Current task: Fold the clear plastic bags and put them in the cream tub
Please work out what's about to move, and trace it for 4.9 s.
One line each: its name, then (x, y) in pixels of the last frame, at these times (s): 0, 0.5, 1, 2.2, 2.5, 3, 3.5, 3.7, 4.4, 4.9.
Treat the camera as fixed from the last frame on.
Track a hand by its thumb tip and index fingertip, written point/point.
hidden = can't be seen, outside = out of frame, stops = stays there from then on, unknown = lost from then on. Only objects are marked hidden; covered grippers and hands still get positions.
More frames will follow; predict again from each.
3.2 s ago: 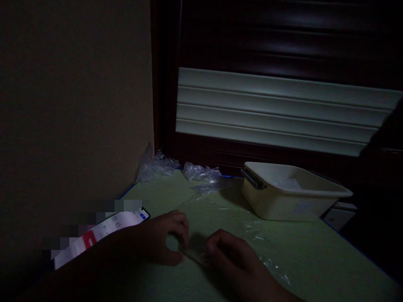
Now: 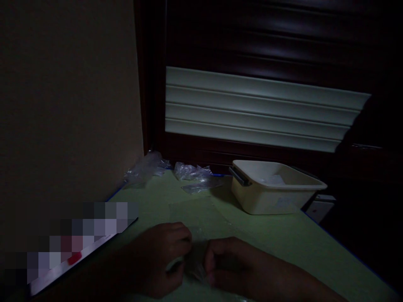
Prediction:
clear plastic bag: (209, 243) (208, 247) (208, 251) (208, 251) (208, 250) (206, 250) (205, 250) (205, 250) (207, 248) (210, 244)
left hand: (179, 265)/(189, 265) (188, 273)/(188, 263) (185, 263)/(191, 268) (189, 267)/(193, 269) (189, 273)/(189, 275) (187, 267)/(185, 268) (183, 268)/(186, 267) (183, 268)/(186, 266) (183, 270)/(195, 279) (186, 278)/(199, 287)
right hand: (206, 287)/(211, 284) (210, 232)/(216, 237) outside/(214, 260) (214, 256)/(207, 242) (216, 260)/(204, 246) (214, 258)/(204, 249) (220, 258)/(209, 247) (224, 246)/(215, 239) (213, 251)/(211, 261) outside

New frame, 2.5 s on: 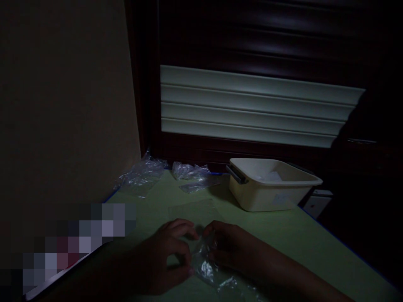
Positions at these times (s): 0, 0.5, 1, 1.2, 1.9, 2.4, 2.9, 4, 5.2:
left hand: (187, 272)/(187, 274) (186, 267)/(183, 267) (181, 268)/(184, 267) (181, 268)/(184, 266) (181, 270)/(192, 278) (184, 277)/(197, 285) (190, 287)/(200, 291) (195, 260)/(196, 277) (198, 282)/(204, 281)
right hand: (214, 258)/(202, 245) (212, 257)/(202, 248) (218, 256)/(207, 246) (222, 244)/(213, 237) (211, 250)/(209, 260) outside (220, 282)/(223, 279) outside/(211, 274) (211, 263)/(208, 252)

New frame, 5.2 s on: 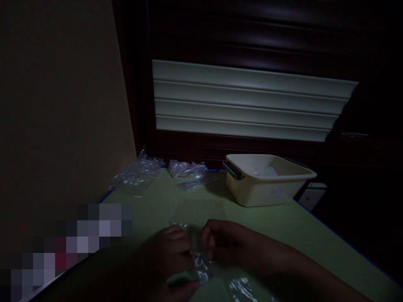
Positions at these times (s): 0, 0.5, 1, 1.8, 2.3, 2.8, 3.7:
clear plastic bag: (203, 247) (203, 247) (202, 245) (209, 247) (209, 241) (208, 241) (207, 243)
left hand: (196, 279)/(201, 278) (201, 300)/(196, 295) (199, 293)/(193, 288) (195, 289)/(194, 290) unknown
right hand: (207, 259)/(205, 249) (212, 243)/(204, 241) (204, 249)/(202, 254) (210, 241)/(203, 246) outside outside (225, 239)/(212, 233)

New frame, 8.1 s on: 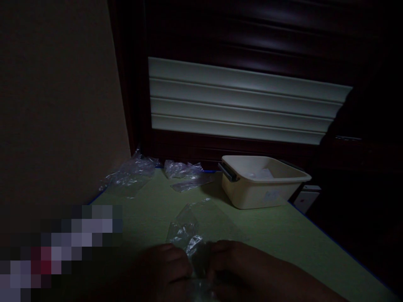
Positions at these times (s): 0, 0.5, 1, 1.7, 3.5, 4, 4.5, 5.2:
clear plastic bag: (200, 245) (200, 246) (201, 241) (197, 239) (195, 239) (198, 247) stops
right hand: (215, 299)/outside (213, 264)/(206, 256) (208, 267)/(202, 262) (210, 256)/(206, 261) unknown

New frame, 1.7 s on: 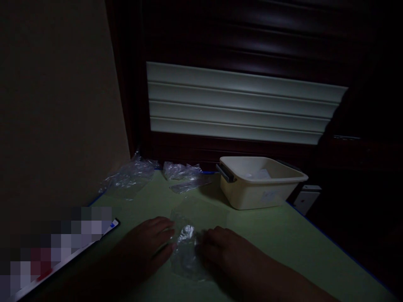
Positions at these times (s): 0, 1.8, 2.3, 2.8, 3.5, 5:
clear plastic bag: (195, 240) (193, 240) (196, 248) (198, 249) (198, 248) (190, 227)
left hand: (166, 240)/(178, 238) (167, 248)/(179, 241) (169, 247)/(177, 236) (169, 248)/(178, 237) (170, 246)/(178, 242) (165, 224)/(171, 225)

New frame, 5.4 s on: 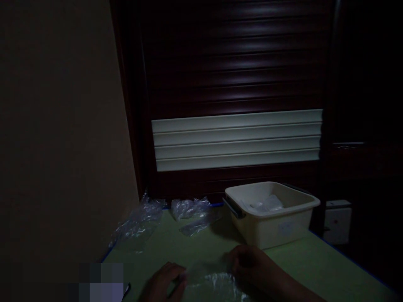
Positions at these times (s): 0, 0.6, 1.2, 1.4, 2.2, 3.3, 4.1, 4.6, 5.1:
clear plastic bag: (212, 282) (214, 295) (210, 300) (209, 301) (203, 300) (205, 297) (194, 297) (191, 293) (196, 293)
left hand: (179, 282)/(187, 283) (180, 285)/(188, 287) (178, 288)/(187, 294) (176, 288)/(186, 295) (172, 292)/(182, 300) (175, 298)/outside (176, 299)/(187, 289) (175, 295)/(180, 294) (178, 294)/(179, 297)
right hand: (229, 268)/(230, 265) (232, 273)/(237, 273) (240, 276)/(235, 278) (237, 273)/(234, 282) outside unknown

